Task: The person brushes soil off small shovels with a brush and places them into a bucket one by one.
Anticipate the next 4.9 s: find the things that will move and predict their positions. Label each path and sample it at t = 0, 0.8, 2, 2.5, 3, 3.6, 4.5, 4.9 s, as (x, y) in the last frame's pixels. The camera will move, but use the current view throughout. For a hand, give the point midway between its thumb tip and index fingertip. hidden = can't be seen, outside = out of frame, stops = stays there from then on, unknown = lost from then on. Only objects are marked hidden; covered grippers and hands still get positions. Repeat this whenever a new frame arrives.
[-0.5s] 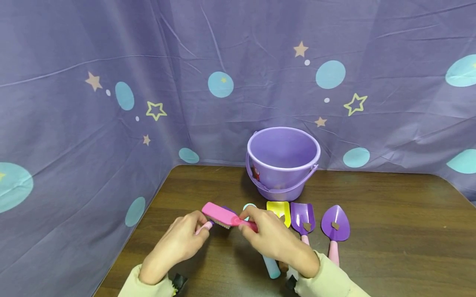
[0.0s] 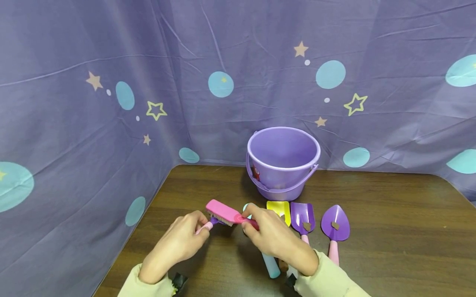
pink brush: (234, 216) (251, 211) (254, 209) (262, 214) (275, 216) (290, 222) (297, 223) (297, 223)
purple shovel with pink handle: (212, 223) (212, 222) (211, 223) (211, 222) (212, 221) (212, 217) (224, 179) (234, 165)
left hand: (203, 228) (203, 227) (201, 230) (201, 230) (200, 228) (200, 224) (212, 187) (221, 172)
right hand: (240, 221) (253, 217) (257, 213) (268, 220) (280, 223) (295, 228) (302, 230) (302, 230)

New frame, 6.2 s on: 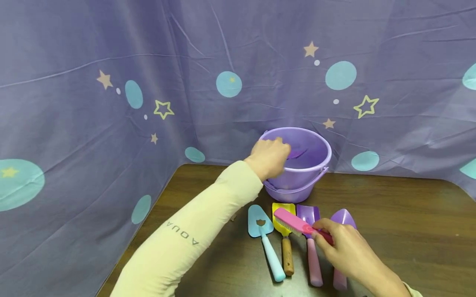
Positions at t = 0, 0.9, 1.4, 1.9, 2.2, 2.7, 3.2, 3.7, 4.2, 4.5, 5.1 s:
pink brush: (302, 226) (301, 227) (301, 227) (302, 226) (302, 226) (307, 223) (311, 217) stops
purple shovel with pink handle: (288, 154) (298, 166) hidden hidden hidden hidden hidden (278, 162) stops
left hand: (276, 160) (285, 161) (285, 164) (283, 166) (283, 164) (287, 154) (284, 159) (263, 184) (262, 223) (262, 239) (269, 250)
right hand: (307, 233) (306, 234) (306, 234) (308, 233) (308, 234) (312, 228) stops

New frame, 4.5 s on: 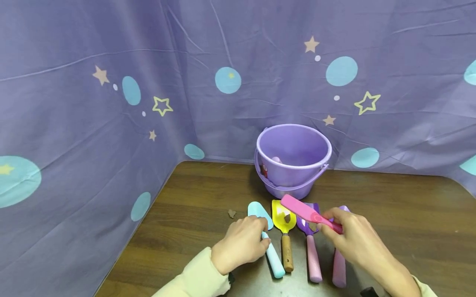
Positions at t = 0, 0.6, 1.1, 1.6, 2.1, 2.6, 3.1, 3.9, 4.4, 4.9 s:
pink brush: (310, 214) (309, 216) (308, 217) (307, 218) (306, 220) (305, 220) (304, 221) (297, 222) (287, 224) (271, 229)
light blue shovel: (265, 235) (265, 235) (265, 234) (263, 235) (258, 235) (256, 234) (255, 233) (253, 233) (252, 232) (245, 233)
left hand: (260, 237) (268, 249) (270, 247) (267, 248) (261, 248) (254, 240) (248, 240) (244, 242) (243, 242) (234, 245)
right hand: (315, 225) (314, 226) (314, 228) (312, 229) (313, 231) (313, 232) (312, 233) (303, 233) (294, 235) (277, 237)

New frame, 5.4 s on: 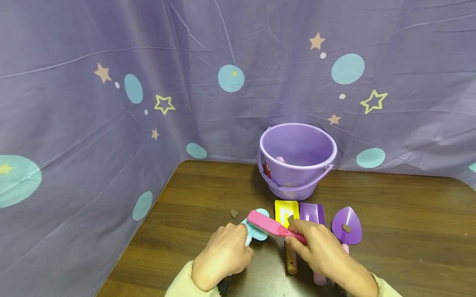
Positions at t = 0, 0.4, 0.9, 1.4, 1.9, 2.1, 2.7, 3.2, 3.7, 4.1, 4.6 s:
pink brush: (276, 229) (279, 224) (284, 214) (273, 234) (282, 224) (285, 222) (296, 215) (298, 210) (297, 212) stops
left hand: (237, 249) (237, 250) (237, 251) (238, 249) (240, 251) (241, 251) (242, 252) (241, 247) (239, 243) (243, 243) (241, 240)
right hand: (282, 238) (284, 232) (288, 224) (279, 241) (288, 235) (290, 232) (301, 225) (304, 222) (303, 222) (302, 224) (301, 226)

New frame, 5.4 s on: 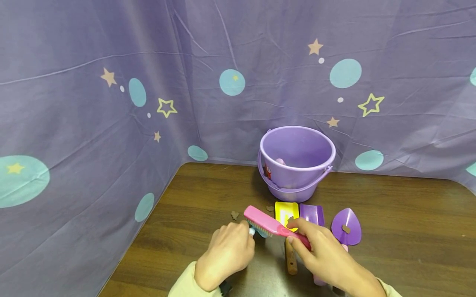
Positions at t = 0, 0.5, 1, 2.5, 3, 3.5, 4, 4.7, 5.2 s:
pink brush: (274, 227) (277, 225) (280, 224) (285, 218) (277, 225) (283, 220) (290, 222) (278, 223) (281, 221)
right hand: (282, 235) (282, 236) (284, 232) (289, 227) (283, 234) (288, 231) (293, 231) (285, 232) (285, 230)

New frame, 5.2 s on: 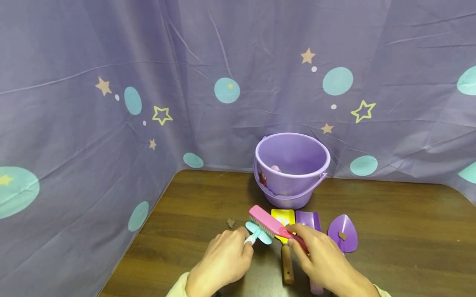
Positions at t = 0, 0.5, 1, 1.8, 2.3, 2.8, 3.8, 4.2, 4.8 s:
pink brush: (277, 228) (279, 227) (283, 227) (290, 223) (293, 219) (302, 218) (321, 216) (325, 217) (331, 218)
light blue shovel: (252, 238) (253, 240) (255, 242) (255, 240) (253, 239) (250, 237) (244, 229) (243, 223) (239, 201)
left hand: (241, 246) (242, 249) (244, 249) (245, 247) (242, 248) (240, 245) (235, 234) (233, 228) (229, 207)
right hand: (281, 237) (284, 238) (288, 238) (295, 232) (299, 230) (309, 229) (326, 225) (329, 227) (335, 226)

